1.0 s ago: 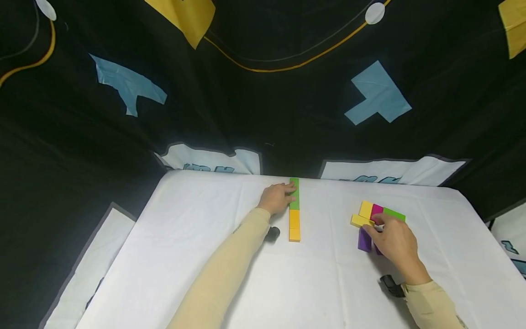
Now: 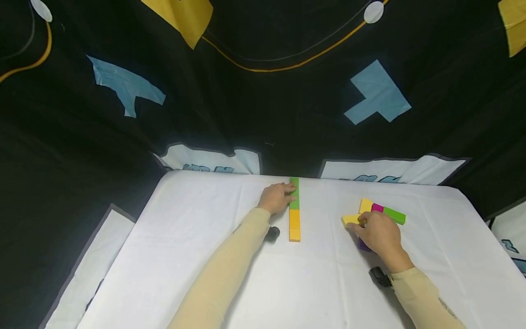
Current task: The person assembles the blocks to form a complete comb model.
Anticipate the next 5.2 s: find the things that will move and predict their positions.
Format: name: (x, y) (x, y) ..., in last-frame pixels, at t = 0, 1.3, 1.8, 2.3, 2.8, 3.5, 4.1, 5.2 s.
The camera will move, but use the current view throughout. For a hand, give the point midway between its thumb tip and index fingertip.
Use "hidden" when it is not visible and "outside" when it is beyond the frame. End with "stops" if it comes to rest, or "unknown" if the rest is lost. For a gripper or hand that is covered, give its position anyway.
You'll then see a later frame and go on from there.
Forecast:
pale yellow block: (352, 221) (345, 218) (343, 217) (343, 218) (336, 220) (319, 230) (305, 242) (296, 256)
right hand: (346, 223) (338, 219) (336, 217) (335, 217) (328, 220) (311, 231) (297, 242) (287, 255)

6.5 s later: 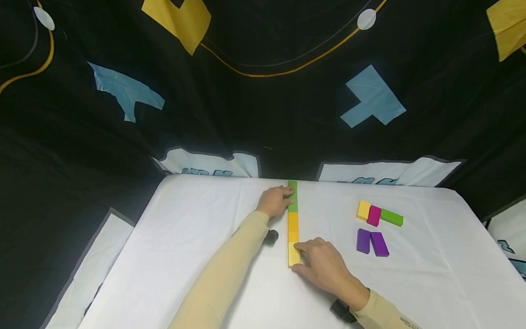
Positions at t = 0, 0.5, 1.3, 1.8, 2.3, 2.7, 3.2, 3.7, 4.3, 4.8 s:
pale yellow block: (363, 210) (363, 210) (363, 210) (363, 210) (363, 209) (361, 208) (359, 209) (357, 210) (348, 216) (338, 225)
right hand: (287, 256) (305, 237) (344, 214) (356, 206) (356, 207) (355, 210) (351, 209) (349, 210) (340, 216) (331, 226)

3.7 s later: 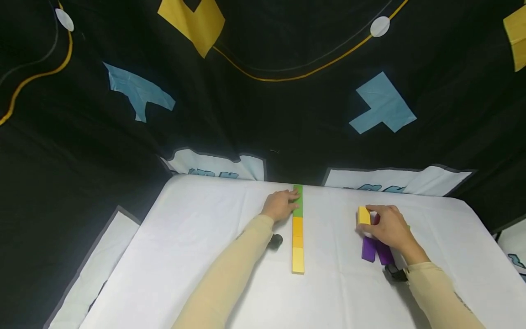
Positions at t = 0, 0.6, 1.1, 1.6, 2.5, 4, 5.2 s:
pale yellow block: (363, 217) (354, 222) (344, 231) (335, 243) (320, 264) (302, 287) (298, 288)
right hand: (355, 216) (346, 222) (337, 232) (326, 243) (310, 263) (292, 287) (292, 290)

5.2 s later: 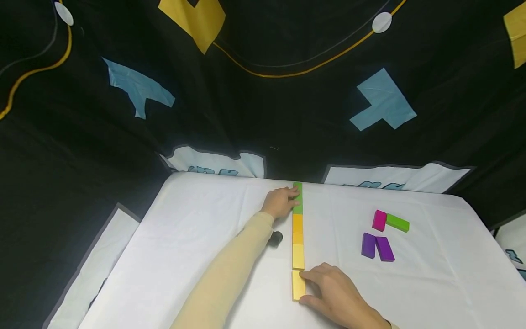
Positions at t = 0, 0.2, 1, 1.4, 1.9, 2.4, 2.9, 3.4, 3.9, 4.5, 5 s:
magenta block: (379, 220) (379, 220) (379, 220) (379, 220) (379, 220) (379, 220) (379, 220) (379, 221) (373, 217) (372, 216) (366, 210)
right hand: (293, 287) (293, 286) (294, 282) (324, 249) (355, 227) (367, 218) (370, 217) (371, 219) (365, 216) (365, 216) (359, 210)

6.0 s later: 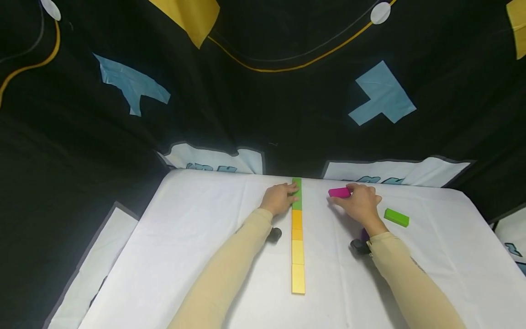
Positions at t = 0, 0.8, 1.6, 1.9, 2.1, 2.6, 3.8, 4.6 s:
magenta block: (339, 193) (326, 186) (319, 187) (316, 186) (317, 187) (313, 185) stops
right hand: (332, 192) (320, 187) (313, 189) (310, 188) (313, 184) (313, 184) (309, 182) (327, 178)

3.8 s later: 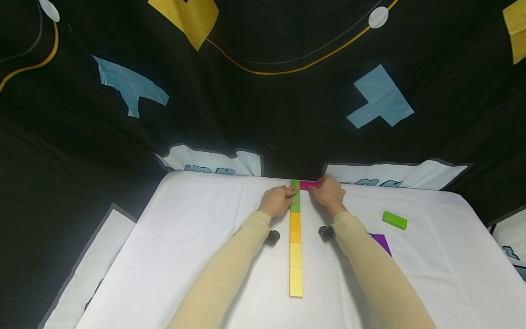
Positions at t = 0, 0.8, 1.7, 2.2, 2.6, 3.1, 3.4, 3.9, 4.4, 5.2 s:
green block: (394, 220) (394, 220) (394, 220) (394, 220) (394, 217) (388, 214) (388, 215) (384, 211) (365, 202) (336, 196)
right hand: (308, 185) (326, 180) (373, 195) (385, 209) (389, 215) (385, 213) (385, 215) (379, 211) (358, 201) (330, 195)

